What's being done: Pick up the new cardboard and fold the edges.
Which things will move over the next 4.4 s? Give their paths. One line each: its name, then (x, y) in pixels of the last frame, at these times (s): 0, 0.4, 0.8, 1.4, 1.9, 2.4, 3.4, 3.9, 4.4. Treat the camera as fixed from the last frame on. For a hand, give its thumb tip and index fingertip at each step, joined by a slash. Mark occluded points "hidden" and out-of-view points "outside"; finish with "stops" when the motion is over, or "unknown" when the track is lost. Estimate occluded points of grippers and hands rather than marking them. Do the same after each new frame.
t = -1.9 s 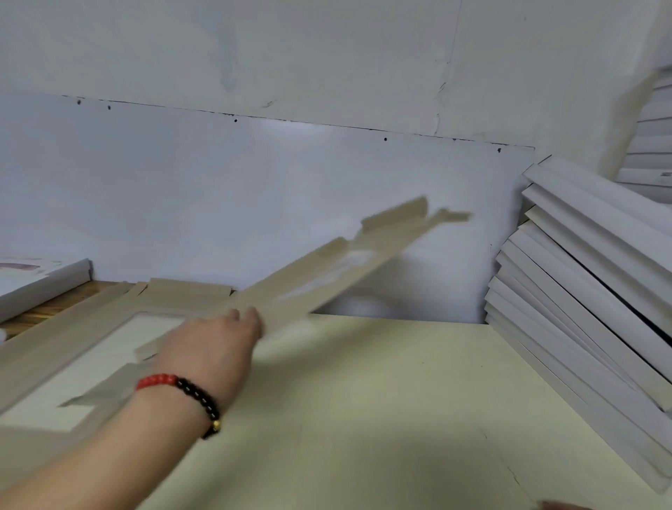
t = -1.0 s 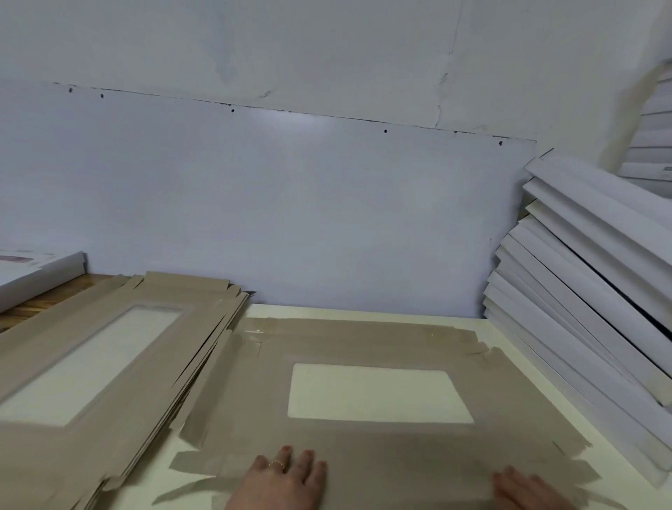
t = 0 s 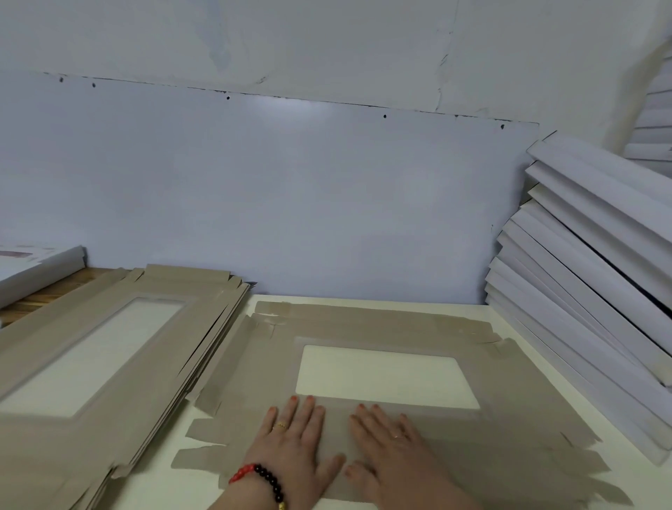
brown cardboard box blank with window: (384, 382) (382, 381) (383, 382) (385, 396) (390, 413) (387, 414) (391, 420) (405, 463) (406, 463)
left hand: (337, 453)/(320, 400) (302, 424)/(272, 377) (243, 388)/(208, 364) (203, 411)/(202, 381) (336, 408)/(342, 373) (330, 415)/(326, 380) (218, 382)/(213, 365) (232, 390)/(234, 379) (371, 408)/(379, 381)
right hand: (346, 460)/(348, 471) (476, 430)/(482, 389) (531, 418)/(553, 402) (568, 451)/(590, 429) (413, 414)/(396, 380) (395, 427)/(387, 388) (580, 420)/(576, 399) (560, 438)/(554, 398) (341, 382)/(338, 361)

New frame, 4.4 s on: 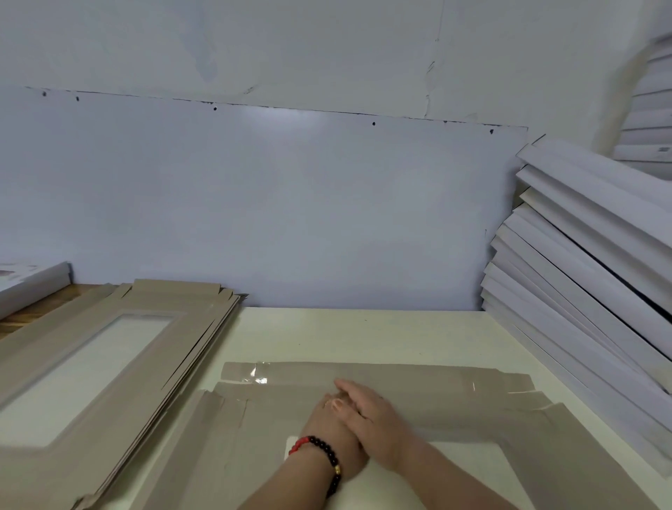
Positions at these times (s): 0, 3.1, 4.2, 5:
brown cardboard box blank with window: (404, 484) hidden (381, 397) (380, 393)

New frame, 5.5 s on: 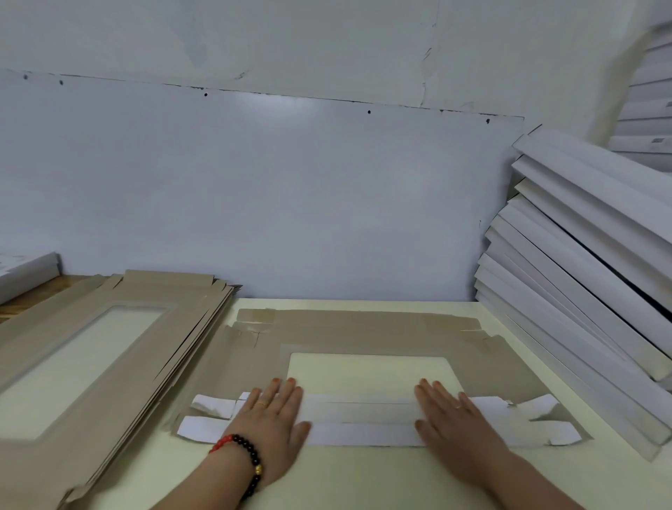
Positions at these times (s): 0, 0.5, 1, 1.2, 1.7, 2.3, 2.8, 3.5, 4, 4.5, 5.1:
left hand: (305, 417)/(299, 380) (254, 408)/(244, 371) (268, 440)/(266, 364) (269, 443)/(263, 386) (276, 445)/(278, 395) (302, 456)/(285, 446) (347, 432)/(334, 387) (266, 418)/(264, 383) (242, 414)/(243, 381) (361, 477)/(366, 435) outside/(309, 482)
right hand: (418, 416)/(416, 379) (493, 414)/(495, 380) (480, 414)/(486, 369) (481, 430)/(481, 360) (497, 428)/(490, 405) (410, 468)/(417, 447) (353, 449)/(350, 405) (482, 427)/(473, 388) (537, 422)/(531, 412) (396, 476)/(406, 469) (438, 495)/(419, 468)

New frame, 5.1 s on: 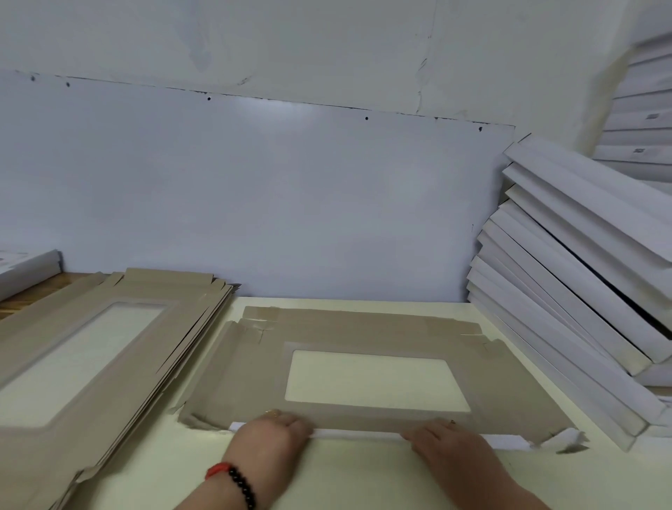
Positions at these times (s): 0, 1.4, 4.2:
left hand: (288, 499)/(305, 469) (313, 403)/(308, 374) (321, 425)/(332, 411)
right hand: (428, 483)/(409, 456) (375, 416)/(374, 381) (452, 442)/(428, 397)

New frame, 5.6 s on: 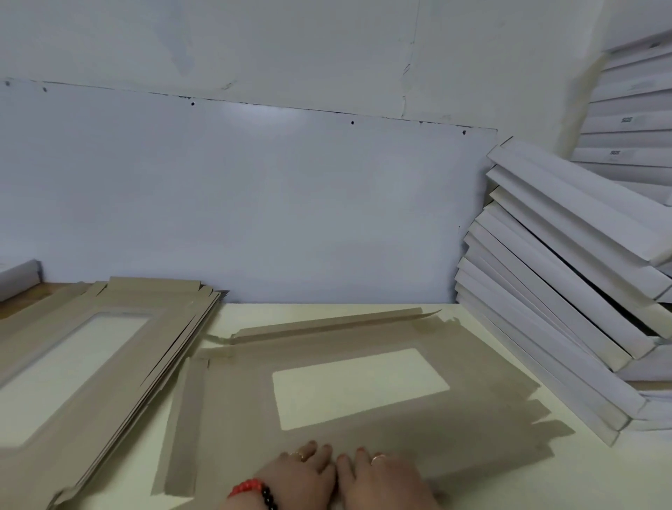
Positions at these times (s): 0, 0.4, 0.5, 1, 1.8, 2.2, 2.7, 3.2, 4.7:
left hand: (333, 479)/(338, 446) (281, 461)/(288, 446) (280, 459)/(284, 452) (292, 423)/(285, 422) (336, 419)/(331, 382) (292, 411)/(295, 382) (237, 406)/(242, 381) (267, 458)/(258, 393) (297, 442)/(289, 444)
right hand: outside (427, 452)/(393, 430) (436, 453)/(401, 434) (427, 423)/(425, 422) (342, 411)/(338, 383) (403, 413)/(396, 382) (459, 410)/(451, 381) (450, 400)/(459, 368) (380, 466)/(388, 443)

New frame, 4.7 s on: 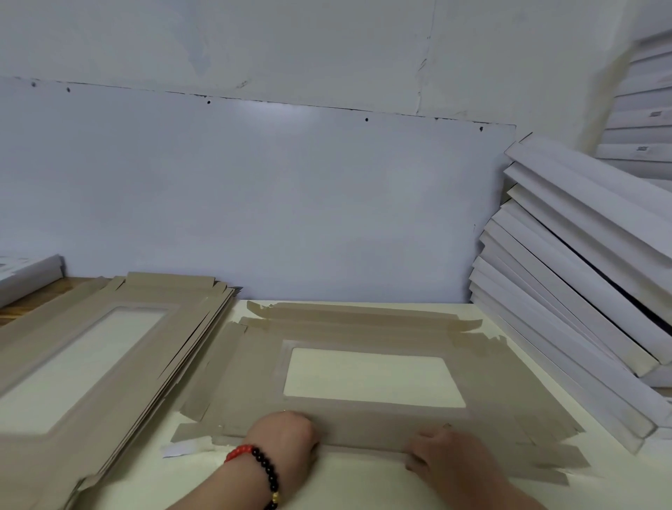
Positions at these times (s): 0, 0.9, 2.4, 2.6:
left hand: (310, 439)/(301, 440) (261, 433)/(241, 438) (272, 416)/(256, 405) (269, 413)/(254, 404)
right hand: (393, 465)/(402, 443) (494, 439)/(499, 439) (441, 422)/(431, 390) (474, 423)/(462, 390)

